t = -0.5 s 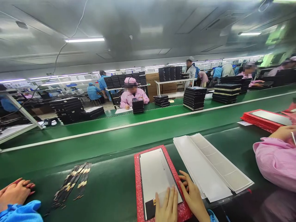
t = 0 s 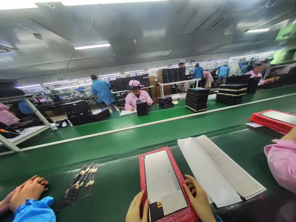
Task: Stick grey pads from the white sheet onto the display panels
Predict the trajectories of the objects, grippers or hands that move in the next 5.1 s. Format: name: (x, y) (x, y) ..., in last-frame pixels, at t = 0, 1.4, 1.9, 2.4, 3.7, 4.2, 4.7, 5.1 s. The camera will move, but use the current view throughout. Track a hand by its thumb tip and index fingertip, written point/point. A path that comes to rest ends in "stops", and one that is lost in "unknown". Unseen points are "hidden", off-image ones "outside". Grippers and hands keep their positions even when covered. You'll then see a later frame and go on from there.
display panel on red bubble wrap: (163, 184) hidden (38, 193) stops
white sheet of grey pads: (226, 164) (226, 164) (219, 163) (201, 164) (203, 165) stops
grey adhesive pad: hidden hidden hidden hidden (215, 190) (215, 190) (216, 190) (257, 166)
right hand: (185, 184)/(185, 176) (230, 181)/(229, 176) (237, 172)/(236, 172) (209, 191)/(203, 188) (214, 193)/(210, 183) (212, 189)/(210, 182) (219, 185)/(216, 175) (258, 167)/(261, 155)

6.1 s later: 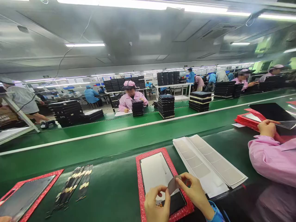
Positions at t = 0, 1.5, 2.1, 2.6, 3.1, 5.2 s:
grey adhesive pad: (173, 184) (174, 200) stops
left hand: (165, 189)/(166, 191) (167, 200)/(158, 195) (167, 201)/(158, 195) (166, 201)/(158, 195) (167, 201)/(158, 193) (148, 205)/(140, 194)
right hand: (177, 178)/(177, 180) (183, 195)/(176, 177) (184, 196)/(176, 179) (184, 196)/(176, 180) (184, 197)/(176, 180) (189, 216)/(190, 190)

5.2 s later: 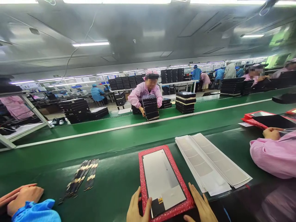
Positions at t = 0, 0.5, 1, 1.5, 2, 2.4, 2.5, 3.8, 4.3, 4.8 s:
display panel on red bubble wrap: (163, 182) (158, 181) (110, 186) (47, 183) stops
grey adhesive pad: (173, 197) (166, 201) (111, 201) hidden hidden hidden hidden hidden hidden hidden
grey adhesive pad: (203, 169) (203, 169) (203, 169) (201, 166) (201, 169) (201, 168) (202, 168) (204, 161) (175, 185) (170, 185)
left hand: (149, 199)/(142, 187) (137, 184)/(132, 179) (112, 188)/(105, 183) (142, 171)/(144, 181) (199, 166)/(200, 170) (198, 167)/(200, 171) (198, 167)/(200, 171) (195, 165)/(195, 171) (172, 184)/(172, 193) (166, 190)/(165, 198)
right hand: (188, 211)/(190, 187) (192, 207)/(192, 188) (206, 181)/(205, 170) (202, 171)/(200, 167) (201, 169)/(200, 166) (201, 168)/(199, 167) (202, 169)/(199, 167) (213, 164)/(212, 158) (178, 193)/(176, 183) (178, 182)/(180, 172)

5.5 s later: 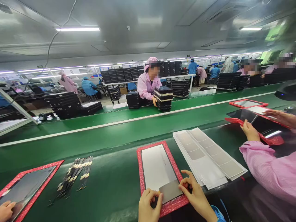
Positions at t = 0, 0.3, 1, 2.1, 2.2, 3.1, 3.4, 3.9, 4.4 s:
left hand: (162, 193)/(161, 201) (162, 192)/(161, 201) (162, 192)/(161, 200) (162, 193)/(161, 200) (162, 193)/(161, 200) (165, 195)/(161, 199) (158, 190)/(156, 201) (175, 201)/(181, 191) (154, 200)/(152, 186)
right hand: (181, 184)/(181, 172) (181, 184)/(181, 172) (181, 184)/(181, 174) (181, 185)/(179, 176) (181, 185)/(179, 176) (177, 194)/(172, 185) (171, 210)/(170, 192) (177, 206)/(180, 187) (171, 209)/(173, 183)

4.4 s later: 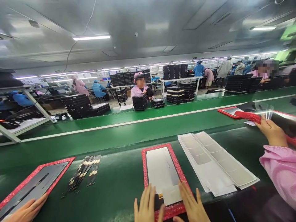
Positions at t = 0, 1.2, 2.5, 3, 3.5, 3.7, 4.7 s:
display panel on red bubble wrap: (165, 178) (118, 181) hidden (73, 164) stops
white sheet of grey pads: (203, 160) (203, 160) (202, 155) (201, 155) (200, 156) (202, 157) (202, 160)
grey adhesive pad: (202, 159) (202, 159) (201, 156) (201, 156) (201, 157) (203, 157) (217, 154)
left hand: (158, 201)/(156, 188) (120, 181)/(115, 176) (197, 156)/(200, 159) (196, 157)/(199, 160) (195, 155)/(197, 159) (196, 156)/(198, 159) (202, 160)/(200, 160)
right hand: (175, 212)/(177, 186) (190, 208)/(186, 183) (201, 158)/(200, 155) (202, 158)/(200, 153) (203, 154)/(203, 147) (201, 155)/(200, 148) (222, 154)/(228, 143)

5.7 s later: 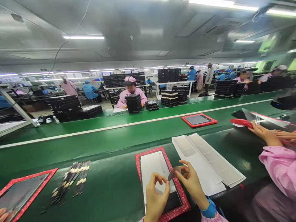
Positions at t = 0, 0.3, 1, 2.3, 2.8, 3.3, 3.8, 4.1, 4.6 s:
grey adhesive pad: (174, 173) (169, 183) (170, 199) (169, 199) (170, 200) (169, 200) stops
left hand: (167, 181)/(163, 184) (161, 185)/(155, 190) (161, 203)/(154, 204) (160, 202)/(154, 203) (159, 204)/(154, 201) (157, 204)/(152, 200) (176, 214)/(177, 202) (160, 214)/(159, 199) (72, 183)/(74, 189)
right hand: (177, 170)/(179, 162) (177, 177)/(178, 172) (179, 196)/(177, 182) (180, 196)/(176, 184) (181, 197)/(175, 190) (180, 199)/(175, 189) (181, 197)/(178, 184) (184, 196)/(180, 185) (170, 214)/(167, 198)

